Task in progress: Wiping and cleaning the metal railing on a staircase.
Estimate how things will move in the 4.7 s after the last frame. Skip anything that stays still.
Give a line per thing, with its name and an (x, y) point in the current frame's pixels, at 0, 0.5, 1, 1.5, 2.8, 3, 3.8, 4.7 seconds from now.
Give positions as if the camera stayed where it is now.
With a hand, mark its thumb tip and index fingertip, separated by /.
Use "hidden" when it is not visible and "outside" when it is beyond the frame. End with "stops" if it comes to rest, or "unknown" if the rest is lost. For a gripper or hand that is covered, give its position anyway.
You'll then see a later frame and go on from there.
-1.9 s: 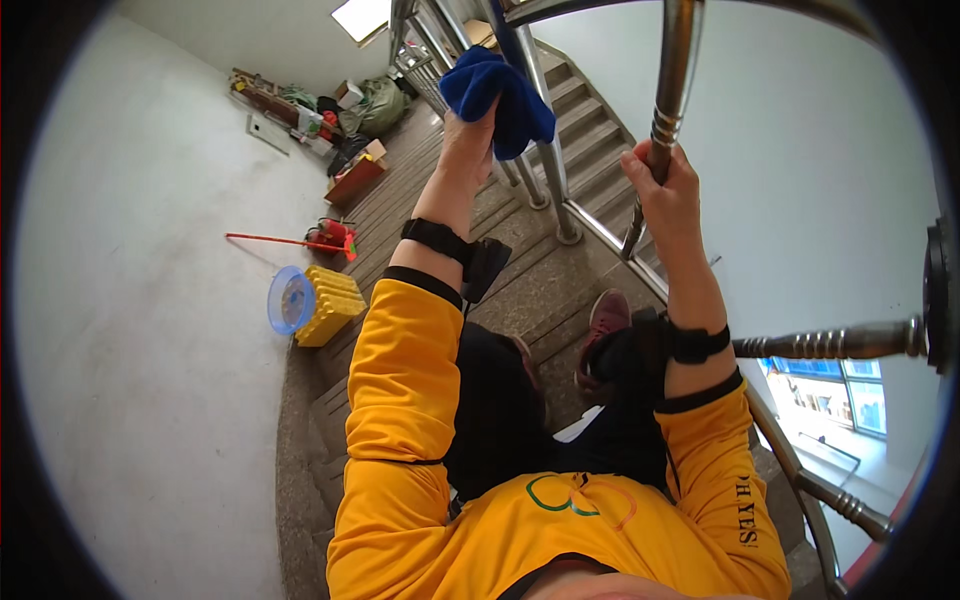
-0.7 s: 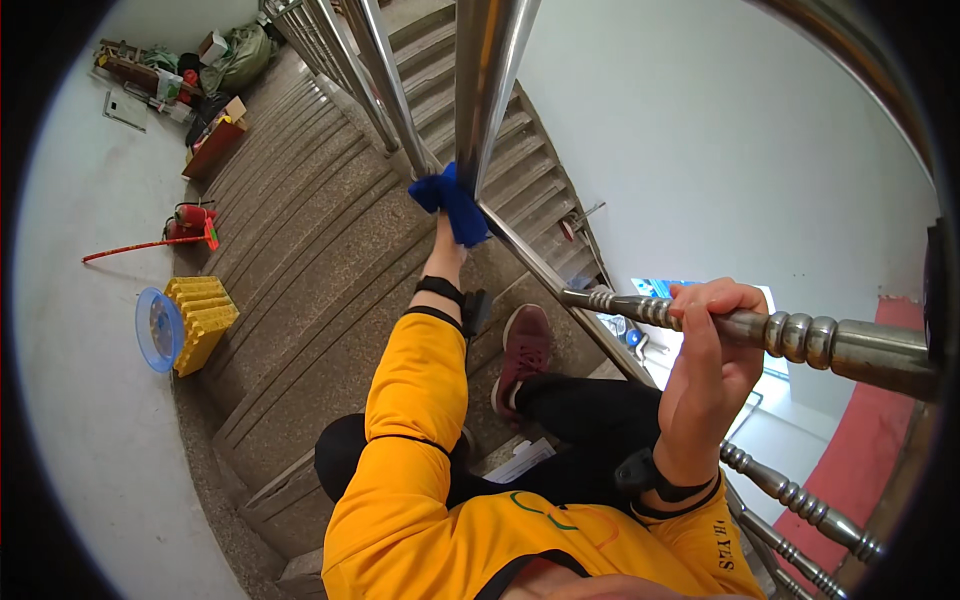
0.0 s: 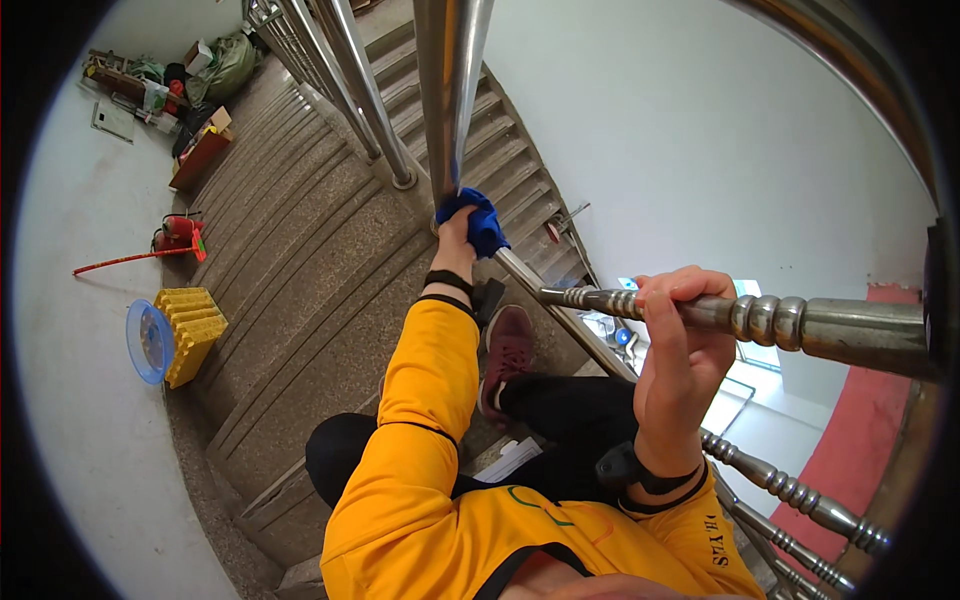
blue cleaning cloth: (478, 219) (527, 288) (535, 307) (509, 250) (569, 305) (594, 303) (362, 135) outside
left hand: (476, 203)/(477, 203) (527, 268)/(538, 266) (524, 276)/(556, 286) (477, 259)/(516, 165) (616, 310)/(615, 269) (635, 314)/(645, 271) (239, 131)/(382, 76) (534, 17)/outside
right hand: (651, 298)/(678, 287) (643, 283)/(667, 272) (637, 274)/(655, 265) (628, 259)/(644, 251) (695, 290)/(667, 248) (723, 300)/(697, 261) (728, 285)/(659, 256) (735, 307)/(674, 257)

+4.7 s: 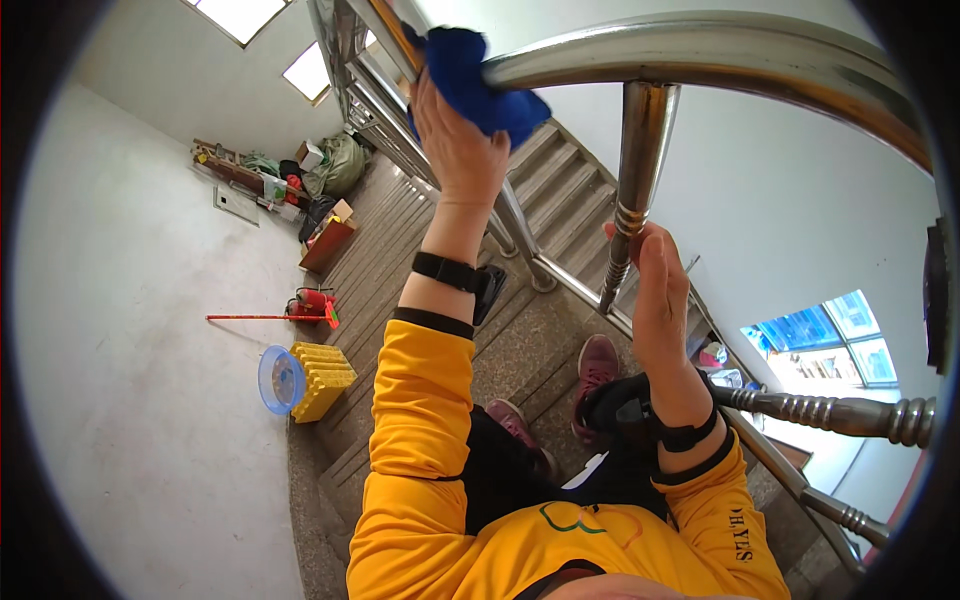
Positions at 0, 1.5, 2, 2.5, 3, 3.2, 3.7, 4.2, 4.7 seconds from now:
blue cleaning cloth: (477, 87) (490, 218) (481, 146) (525, 235) (561, 294) (557, 300) (564, 110) hidden (611, 89)
left hand: (498, 117)/(446, 75) (473, 191)/(508, 189) (497, 140)/(471, 135) (536, 225)/(515, 227) (570, 286)/(572, 287) (565, 294)/(567, 290) (613, 109)/(580, 20) unknown
right hand: (656, 238)/(620, 227) (661, 247)/(626, 231) (667, 240)/(625, 228) (671, 254)/(637, 232) (655, 244)/(628, 232) (643, 235)/(614, 235) (624, 228)/(613, 229) (613, 222)/(612, 203) (648, 219)/(611, 226)

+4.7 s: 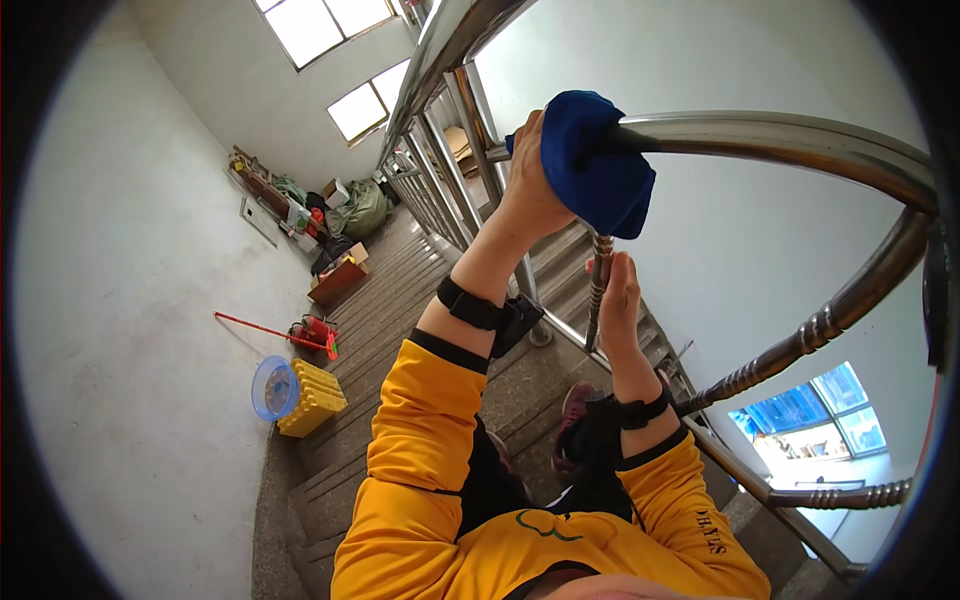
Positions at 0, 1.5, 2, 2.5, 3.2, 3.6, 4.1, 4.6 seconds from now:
blue cleaning cloth: (594, 162) hidden (410, 12) (421, 133) (443, 282) (453, 307) (495, 306) (504, 304)
right hand: (621, 256)/(596, 264) (616, 254)/(591, 266) (619, 260)/(598, 267) (625, 263)/(597, 268) (634, 281)/(636, 283) (472, 360)/(470, 302) (527, 331)/(525, 321) (519, 334)/(531, 306)

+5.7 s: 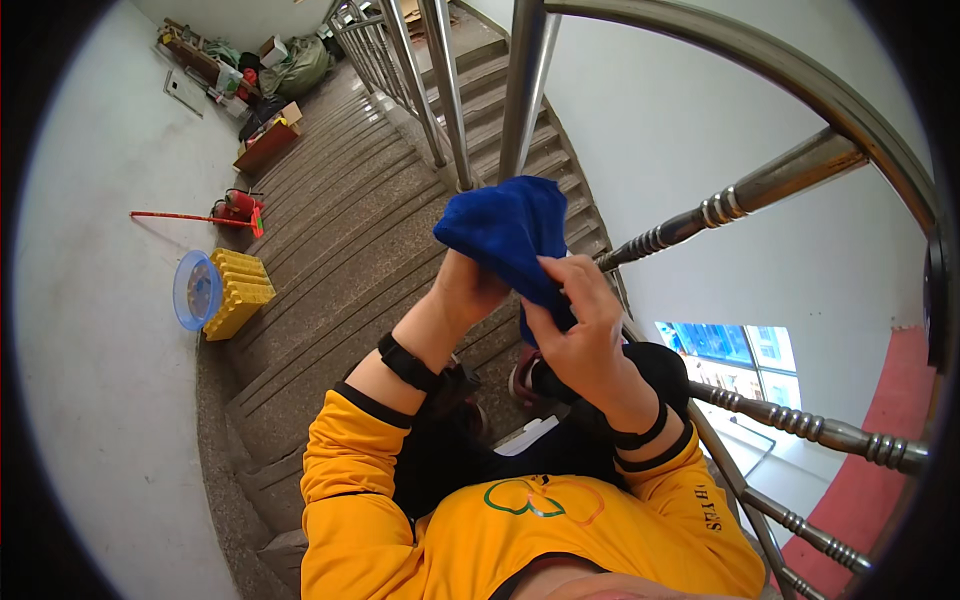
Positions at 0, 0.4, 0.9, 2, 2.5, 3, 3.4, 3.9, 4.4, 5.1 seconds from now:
blue cleaning cloth: (511, 237) (502, 243) (518, 270) (544, 279) (534, 289) (527, 262) (449, 235) (610, 163) (782, 192) (766, 189)
left hand: (499, 215)/(529, 204) (466, 203)/(530, 198) (485, 232)/(524, 220) (559, 273)/(588, 228) (535, 337)/(568, 283) (566, 266)/(594, 221) (480, 217)/(513, 169) (610, 102)/(658, 89) (814, 162)/(790, 152) (782, 199)/(772, 175)
right hand: (536, 295)/(545, 264) (547, 298)/(556, 265) (587, 268)/(572, 248) (637, 247)/(610, 230) (649, 251)/(624, 232) (628, 253)/(617, 251) (708, 251)/(693, 243) (630, 226)/(651, 211) (618, 211)/(648, 190) (616, 189)/(640, 167)

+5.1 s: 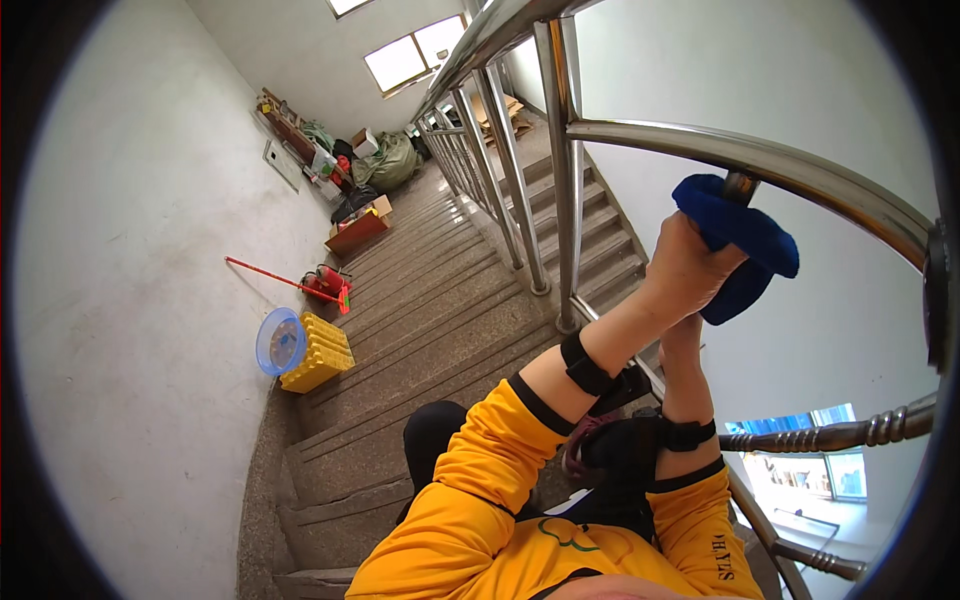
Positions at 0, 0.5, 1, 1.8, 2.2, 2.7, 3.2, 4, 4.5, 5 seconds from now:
blue cleaning cloth: (738, 242) (721, 264) (723, 248) (730, 263) (728, 268) (746, 244) (729, 253) (735, 234) (744, 305) (873, 450)
left hand: (752, 245)/(743, 228) (733, 267)/(723, 242) (739, 238)/(732, 229) (735, 252)/(733, 242) (731, 264)/(725, 250) (743, 218)/(740, 223) (735, 243)/(729, 239) (746, 241)/(737, 216) (765, 317)/(760, 242) (868, 462)/(887, 422)
right hand: (650, 273)/(668, 253) (646, 286)/(671, 260) (648, 280)/(681, 249) (670, 268)/(713, 252) (693, 277)/(703, 259) (648, 285)/(670, 263) (651, 290)/(673, 267) (644, 270)/(654, 266) (647, 285)/(652, 290) (647, 280)/(652, 293)

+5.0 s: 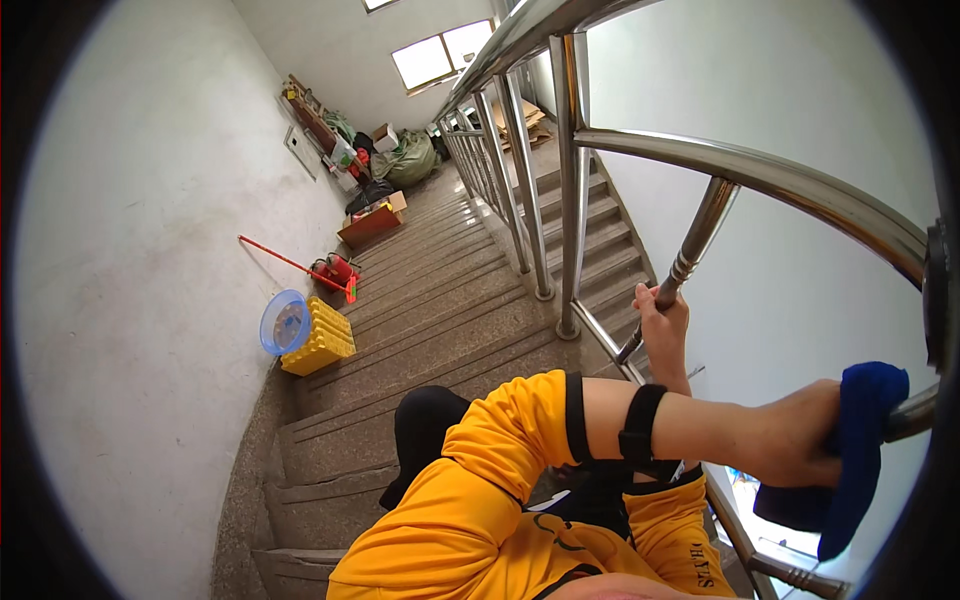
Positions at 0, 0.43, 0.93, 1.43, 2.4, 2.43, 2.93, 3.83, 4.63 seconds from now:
blue cleaning cloth: (852, 454) (900, 438) (837, 448) (805, 449) (640, 160) (674, 165) (727, 199) (767, 220) (778, 219)
left hand: (846, 466)/(867, 427) (893, 455)/(913, 398) (820, 471)/(844, 436) (799, 468)/(819, 440) (688, 229)/(687, 168) (700, 225)/(698, 167) (740, 217)/(704, 168) (770, 251)/(768, 160) (780, 262)/(796, 136)

